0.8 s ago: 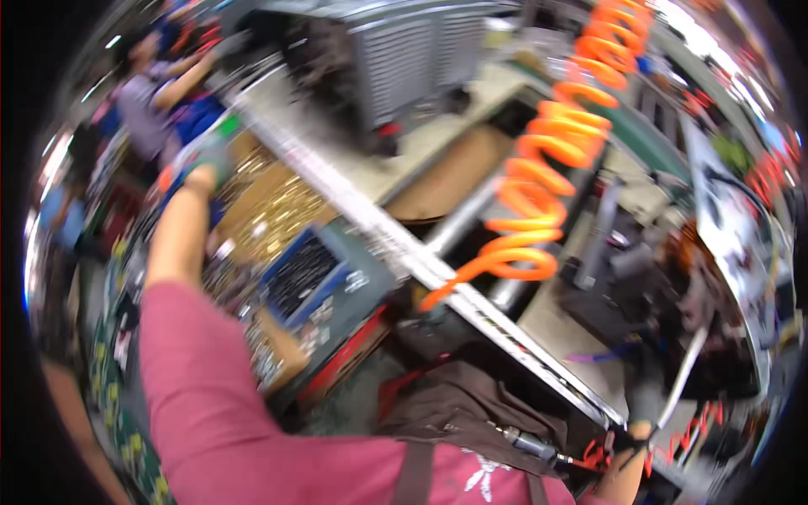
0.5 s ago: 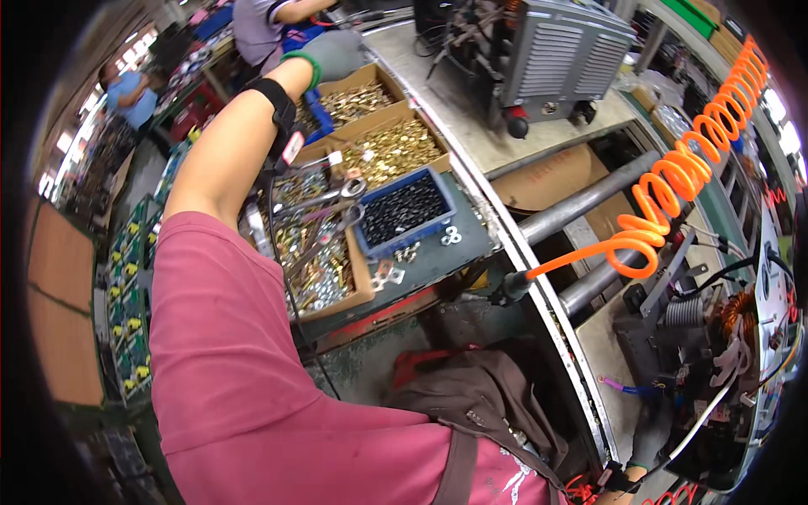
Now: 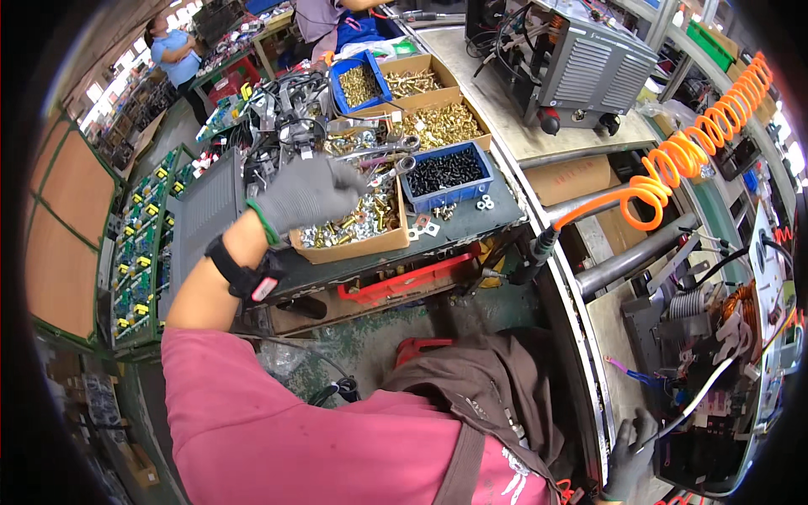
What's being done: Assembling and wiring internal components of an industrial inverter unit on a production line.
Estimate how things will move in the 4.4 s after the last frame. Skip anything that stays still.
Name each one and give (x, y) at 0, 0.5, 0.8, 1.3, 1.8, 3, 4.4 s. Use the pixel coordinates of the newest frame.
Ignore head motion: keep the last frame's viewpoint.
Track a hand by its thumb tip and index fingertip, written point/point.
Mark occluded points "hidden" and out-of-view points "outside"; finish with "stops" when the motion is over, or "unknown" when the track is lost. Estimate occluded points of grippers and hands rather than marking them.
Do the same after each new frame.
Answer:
left hand: (350, 202)/(358, 191) (366, 234)/(368, 214) (367, 232)/(363, 219) (360, 230)/(356, 219) (350, 228)/(349, 214) (352, 231)/(348, 221) (352, 142)/(350, 140)
right hand: (627, 425)/(640, 412) (540, 362)/(542, 350) (480, 297)/(483, 276) (445, 252)/(432, 224) (437, 251)/(441, 240) (442, 247)/(437, 233) (471, 289)/(478, 287)

